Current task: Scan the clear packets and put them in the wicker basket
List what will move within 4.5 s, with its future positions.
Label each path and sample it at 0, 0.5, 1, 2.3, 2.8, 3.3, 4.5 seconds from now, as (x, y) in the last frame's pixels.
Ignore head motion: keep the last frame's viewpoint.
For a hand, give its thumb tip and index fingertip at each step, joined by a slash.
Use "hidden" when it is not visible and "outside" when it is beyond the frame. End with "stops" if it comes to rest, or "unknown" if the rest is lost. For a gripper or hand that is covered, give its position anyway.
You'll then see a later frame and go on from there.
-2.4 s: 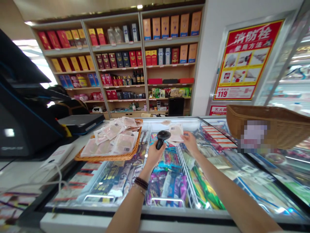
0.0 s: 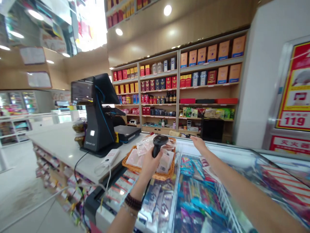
black handheld barcode scanner: (159, 143) (181, 156) (204, 170) (205, 169) (171, 144) (140, 142) (189, 163)
clear packet with beige pads: (211, 172) (223, 173) (228, 169) (228, 169) (200, 144) (157, 135) (152, 144)
right hand: (189, 137)/(189, 140) (224, 168)/(228, 171) (227, 166)/(232, 169) (229, 168)/(234, 166) (202, 145)/(205, 146) (163, 135)/(162, 131) (208, 156)/(210, 150)

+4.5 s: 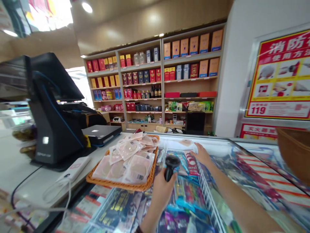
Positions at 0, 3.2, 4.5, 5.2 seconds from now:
black handheld barcode scanner: (171, 165) (162, 159) (128, 165) (180, 176)
left hand: (176, 172)/(172, 176) (166, 169)/(162, 171) (134, 177)/(131, 179) (190, 188)/(180, 193)

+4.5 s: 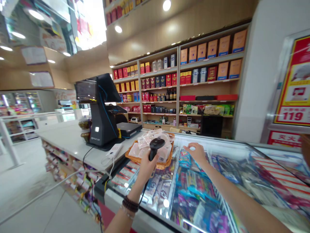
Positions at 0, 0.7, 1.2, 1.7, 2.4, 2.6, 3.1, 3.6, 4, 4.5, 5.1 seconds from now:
black handheld barcode scanner: (155, 146) (192, 158) (190, 152) (234, 155) (228, 159) (221, 160) (203, 156) (219, 164) (218, 165) (220, 168) (246, 171)
clear packet with beige pads: hidden hidden hidden hidden (166, 138) (167, 133) (175, 139) (199, 146) (198, 151) (198, 152) (205, 154)
left hand: (160, 153)/(157, 156) (199, 165)/(191, 170) (198, 166)/(191, 153) (187, 150)/(185, 137) (158, 135)/(158, 137) (160, 134)/(159, 134) (173, 142)/(172, 142) (199, 152)/(195, 151) (197, 157)/(193, 154) (197, 156)/(193, 155) (203, 158)/(199, 156)
right hand: (184, 145)/(187, 150) (209, 144)/(211, 149) (191, 161)/(188, 156) (228, 154)/(225, 151) (221, 156)/(220, 158) (216, 157)/(214, 161) (195, 155)/(199, 163) (211, 165)/(218, 174) (213, 169)/(220, 179) (217, 173)/(222, 181) (239, 174)/(248, 187)

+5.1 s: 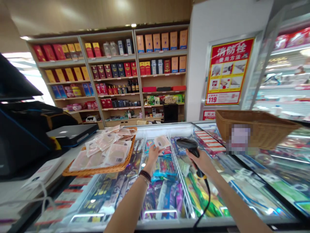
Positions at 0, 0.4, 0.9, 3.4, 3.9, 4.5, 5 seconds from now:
black handheld barcode scanner: (189, 147) (220, 148) (226, 146) (170, 147) (191, 145) (228, 151) (200, 145)
clear packet with beige pads: (162, 142) (186, 140) hidden (190, 151) stops
clear packet with beige pads: hidden hidden hidden (149, 146) (159, 145) (196, 145) (192, 145)
left hand: (162, 145)/(159, 144) (185, 144)/(183, 143) unknown
right hand: (185, 151)/(191, 158) (211, 148)/(219, 158) (217, 146)/(224, 154) (167, 153)/(172, 159) (186, 149)/(192, 156) (220, 153)/(227, 161) (195, 147)/(200, 155)

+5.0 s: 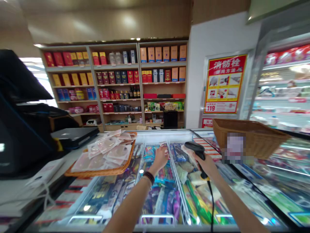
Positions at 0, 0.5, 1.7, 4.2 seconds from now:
black handheld barcode scanner: (197, 151) (161, 147) (171, 153) (184, 149)
clear packet with beige pads: hidden (120, 153) hidden (195, 150)
left hand: (167, 155)/(169, 151) (113, 143)/(111, 135) unknown
right hand: (192, 153)/(197, 161) (155, 150)/(160, 155) (164, 156)/(170, 161) (178, 151)/(184, 157)

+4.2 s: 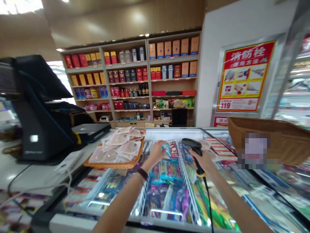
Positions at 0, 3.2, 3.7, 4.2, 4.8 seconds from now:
black handheld barcode scanner: (194, 148) (244, 164) (196, 152) (184, 153) (171, 153)
clear packet with beige pads: (129, 149) (208, 148) (203, 146) stops
left hand: (164, 149)/(167, 143) (212, 149)/(209, 149) (159, 143)/(160, 139) (121, 153)/(122, 145) (123, 144)/(123, 143)
right hand: (188, 150)/(194, 157) (236, 165)/(242, 175) (193, 156)/(198, 164) unknown

